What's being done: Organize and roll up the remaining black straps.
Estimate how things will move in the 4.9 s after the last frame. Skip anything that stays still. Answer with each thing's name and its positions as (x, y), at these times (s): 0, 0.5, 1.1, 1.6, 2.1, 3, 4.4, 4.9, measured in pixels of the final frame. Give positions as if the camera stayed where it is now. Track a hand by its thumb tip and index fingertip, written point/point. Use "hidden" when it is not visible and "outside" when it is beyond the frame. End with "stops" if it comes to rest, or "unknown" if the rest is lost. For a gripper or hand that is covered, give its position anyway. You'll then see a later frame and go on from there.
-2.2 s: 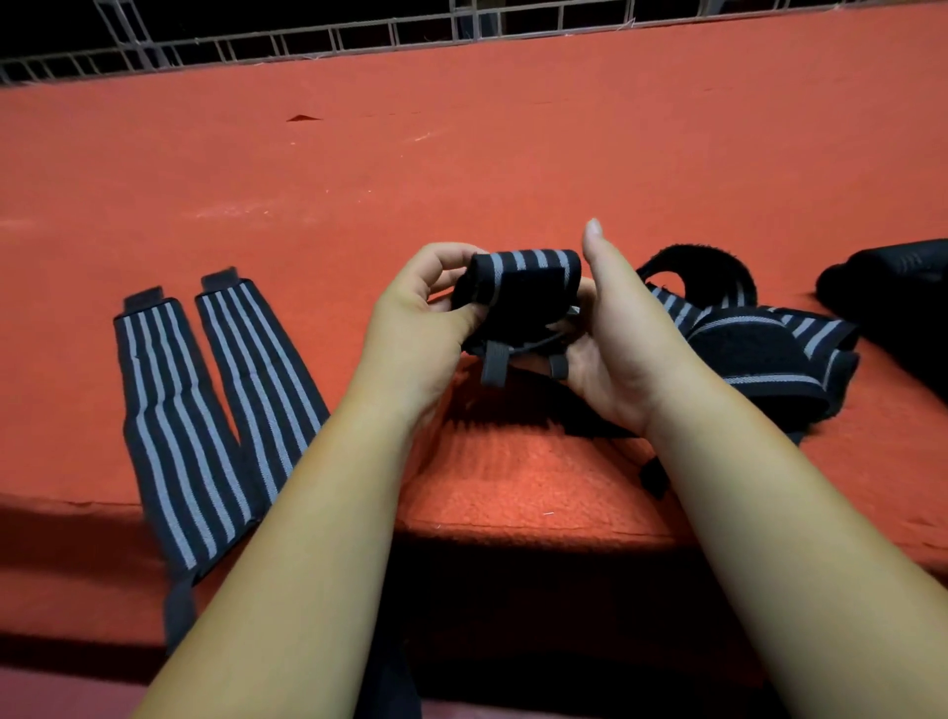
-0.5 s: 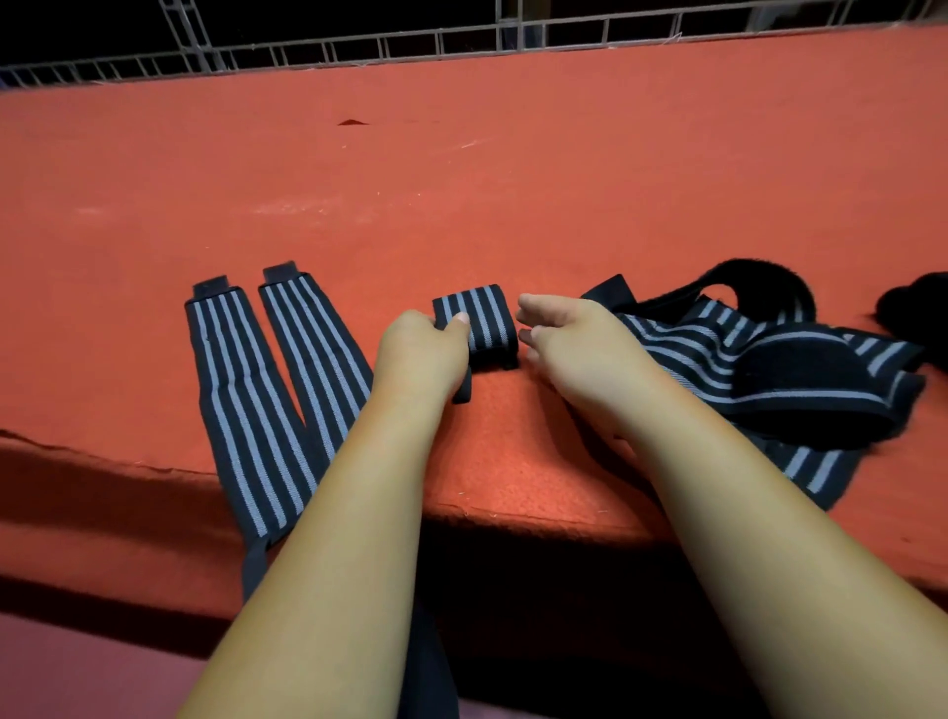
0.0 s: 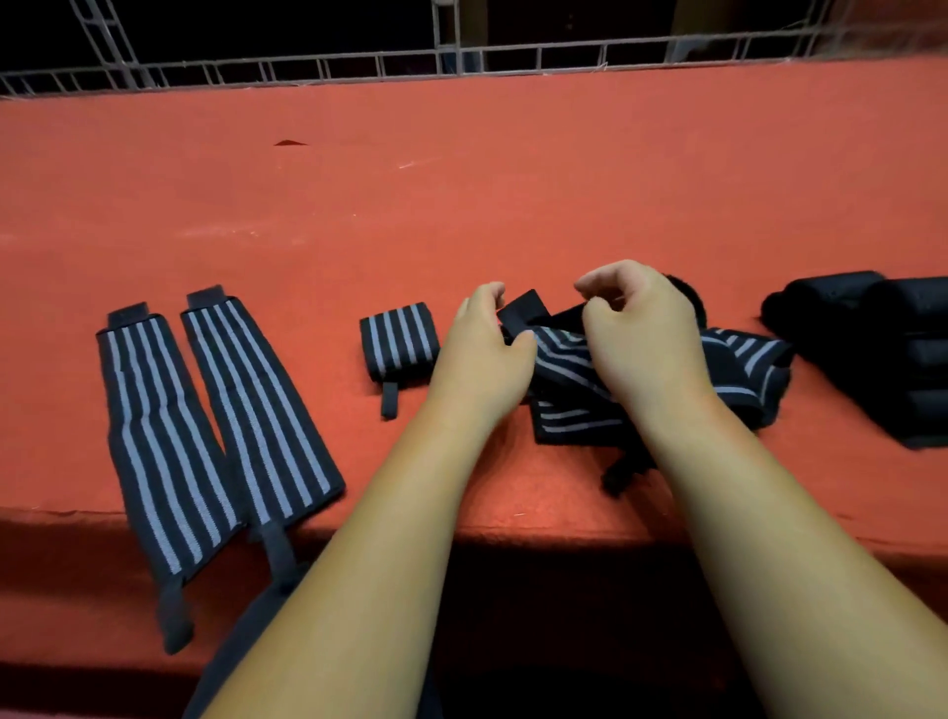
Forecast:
black strap with grey stripes: (570, 363) (584, 345) (662, 298) (617, 363) (591, 311) (344, 292) (200, 469) (195, 440)
left hand: (528, 333)/(502, 283) (566, 311)/(571, 309) (647, 368)/(650, 339) (611, 299)/(624, 300) (544, 241)/(559, 216) (250, 106)/(253, 80) (187, 207)/(176, 190) (193, 234)/(189, 218)
right hand: (606, 307)/(577, 282) (546, 399)/(574, 310) (680, 241)/(650, 250) (634, 270)/(615, 275) (635, 227)/(558, 287) (392, 337)/(380, 342) (325, 418)/(310, 418) (328, 410)/(312, 405)

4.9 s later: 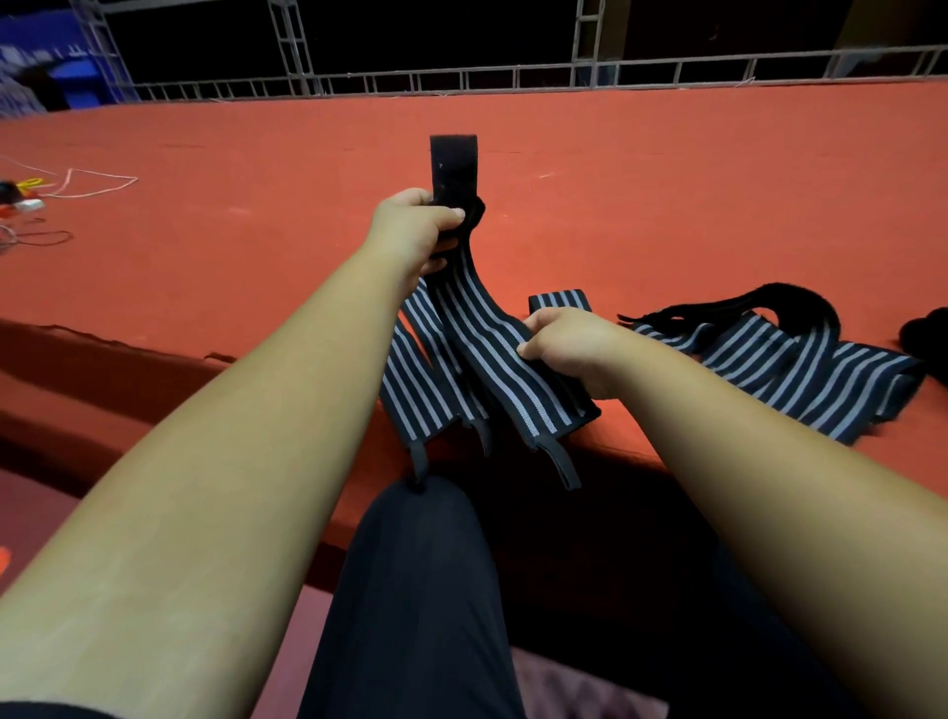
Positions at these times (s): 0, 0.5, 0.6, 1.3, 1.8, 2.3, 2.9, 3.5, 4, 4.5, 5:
rolled black strap with grey stripes: (558, 304) (558, 304) (558, 304) (558, 304) (575, 313) (763, 275) (940, 423) (933, 430) (933, 444) (933, 444) hidden
black strap with grey stripes: (489, 338) (475, 286) (475, 286) (492, 312) (549, 301) stops
black strap with grey stripes: (844, 383) (844, 383) (844, 383) (844, 383) (844, 383) (844, 383) (844, 383) (831, 317) (802, 328) (750, 339) (733, 341)
black strap with grey stripes: (778, 338) (778, 338) (778, 338) (778, 338) (778, 338) (778, 338) (778, 338) (785, 343) (798, 378) (808, 384) (823, 378)
left hand: (458, 220)/(455, 209) (454, 224)/(452, 219) (455, 228)/(452, 224) (496, 268)/(490, 264) (587, 318)/(570, 311) (756, 265)/(754, 279) (859, 474)/(836, 394) (799, 312)/(803, 329) (813, 278)/(867, 269) (729, 299)/(767, 271) (724, 293)/(766, 283)
right hand: (525, 349)/(513, 345) (532, 332)/(526, 324) (529, 337)/(528, 326) (528, 313)/(537, 323) (596, 329)/(610, 343) (794, 246)/(788, 293) outside outside (856, 268)/(852, 243) (758, 305)/(774, 242) (782, 266)/(809, 306)

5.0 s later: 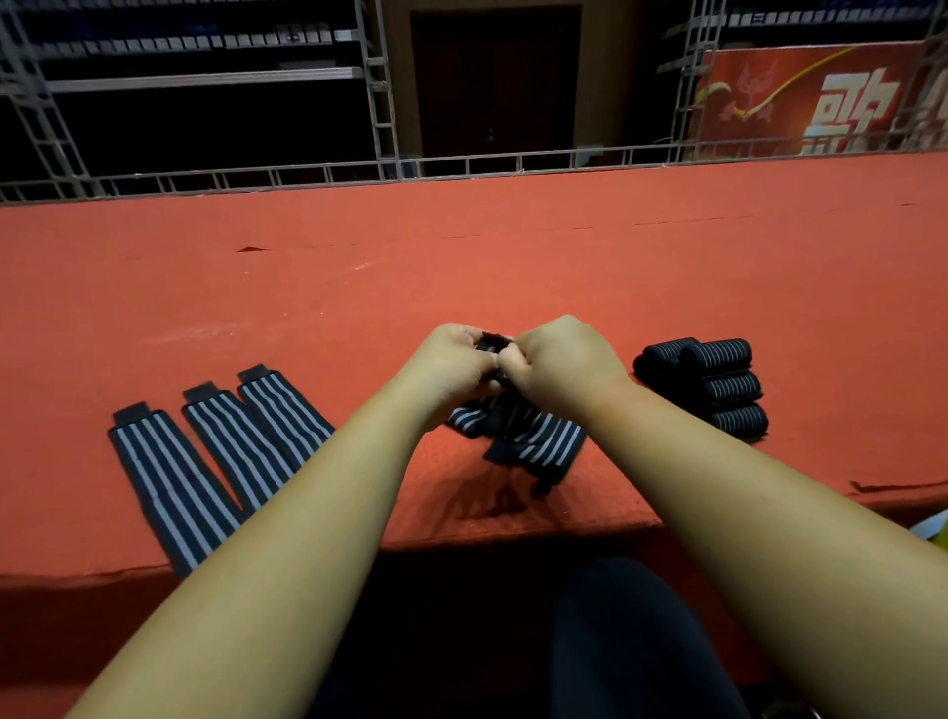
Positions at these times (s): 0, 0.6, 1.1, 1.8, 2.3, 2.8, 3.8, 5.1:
black strap with grey stripes: (511, 408) (518, 388) (503, 363) (410, 396) (358, 410) (372, 409) (346, 475) (334, 457)
black strap with grey stripes: (548, 442) (531, 431) stops
left hand: (486, 374)/(514, 360) (491, 308)/(493, 304) (481, 230)/(478, 237) (326, 211)/(327, 211) (266, 286)/(270, 284) (276, 338)/(281, 329) (245, 365)/(245, 365) (256, 369)/(240, 390)
right hand: (516, 349)/(540, 377) (536, 274)/(526, 293) (529, 234)/(491, 277) (389, 352)/(380, 368) (353, 397)/(344, 407) (387, 428)/(355, 413) (311, 430)/(354, 438) (301, 407)/(357, 425)

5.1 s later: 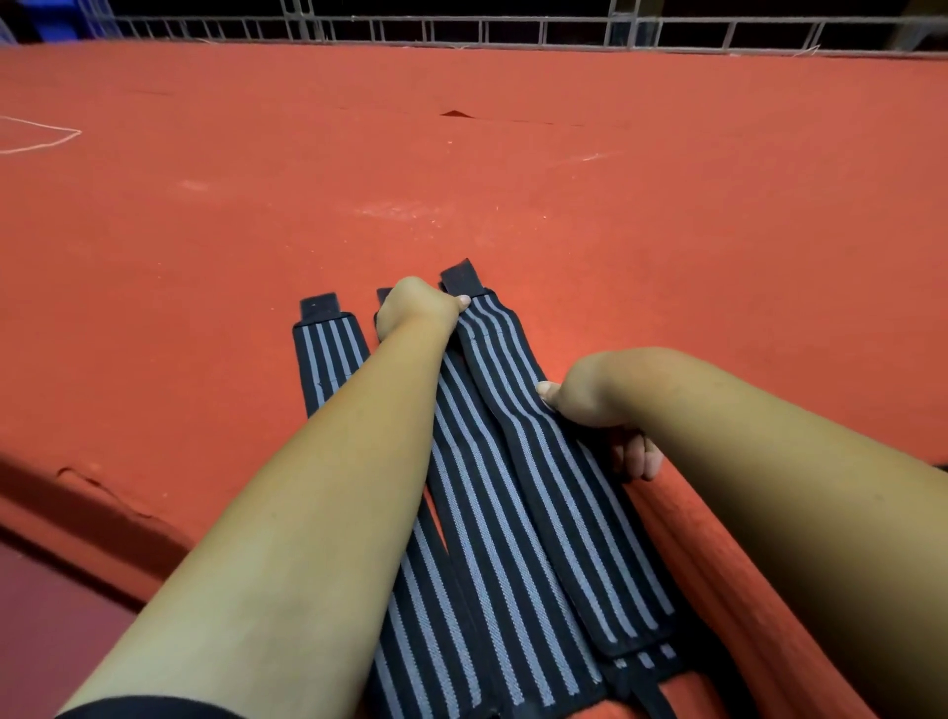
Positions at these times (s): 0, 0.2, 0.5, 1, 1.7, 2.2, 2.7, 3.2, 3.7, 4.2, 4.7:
black strap with grey stripes: (646, 657) (660, 678) (633, 535) hidden hidden hidden hidden hidden outside outside outside
black strap with grey stripes: (548, 452) (544, 450) (544, 424) (833, 392) hidden outside outside (933, 643) (893, 612) (856, 624) (855, 623)
left hand: (467, 289)/(442, 311) (476, 292)/(453, 304) (510, 233)/(484, 233) outside unknown
right hand: (537, 382)/(623, 446) (560, 393)/(573, 395) (586, 357)/(613, 396) outside unknown

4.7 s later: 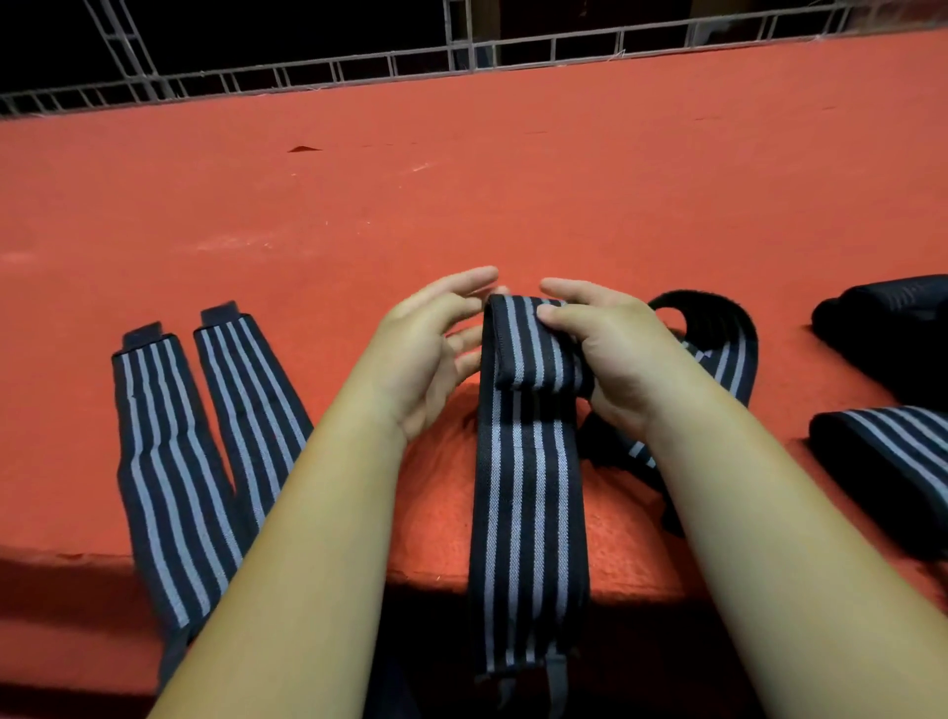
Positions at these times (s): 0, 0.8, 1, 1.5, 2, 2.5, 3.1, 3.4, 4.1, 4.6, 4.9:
black strap with grey stripes: (530, 445) (526, 415) (521, 395) (539, 395) (550, 385) (510, 348) (528, 318) (537, 328) (641, 325) (801, 372) (781, 375)
black strap with grey stripes: (530, 445) (526, 415) (521, 395) (539, 395) (550, 385) (510, 348) (528, 318) (537, 328) (641, 325) (801, 372) (781, 375)
black strap with grey stripes: (714, 356) (714, 356) (714, 356) (714, 356) (714, 356) (714, 356) (714, 356) (714, 356) (714, 356) (714, 356) (694, 365)
black strap with grey stripes: (550, 370) (550, 370) (550, 370) (550, 370) (550, 370) (550, 370) (550, 370) (550, 370) (550, 370) (550, 370) (529, 363)
left hand: (474, 310)/(501, 290) (501, 310)/(490, 291) (499, 330)/(494, 289) (505, 356)/(523, 277) (527, 321)/(550, 311) (488, 312)/(493, 307) (506, 342)/(507, 285) (471, 349)/(498, 301) (560, 306)/(590, 308) (732, 484)/(697, 398) (600, 386)/(623, 361)
right hand: (540, 322)/(537, 292) (541, 275)/(506, 309) (557, 261)/(510, 308) (553, 306)/(547, 288) (569, 326)/(565, 261) (534, 314)/(519, 314) (569, 272)/(518, 320) (558, 301)/(542, 309) (648, 313)/(639, 283) (802, 362)/(780, 349) (783, 367)/(763, 363)

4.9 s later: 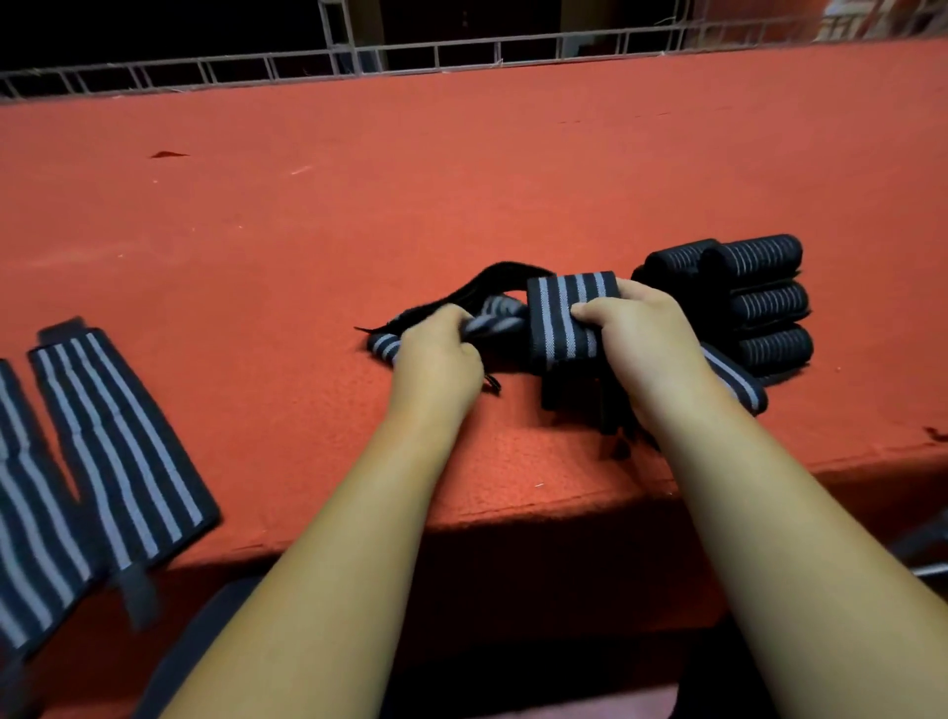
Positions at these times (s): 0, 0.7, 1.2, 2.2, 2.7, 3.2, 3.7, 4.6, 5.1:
black strap with grey stripes: (567, 319) (563, 370) stops
black strap with grey stripes: (567, 319) (563, 370) stops
black strap with grey stripes: (489, 314) (430, 303) (378, 321) (370, 312) (366, 308) (366, 335) (386, 312) (301, 282) outside
black strap with grey stripes: (390, 341) (422, 363) (391, 366) (331, 388) (331, 388) (331, 388) (350, 404) (309, 392) (309, 392)
left hand: (452, 353)/(472, 330) (432, 262)/(469, 280) (405, 340)/(416, 306) unknown
right hand: (577, 315)/(566, 314) (462, 283)/(470, 277) (467, 281)/(445, 291) unknown

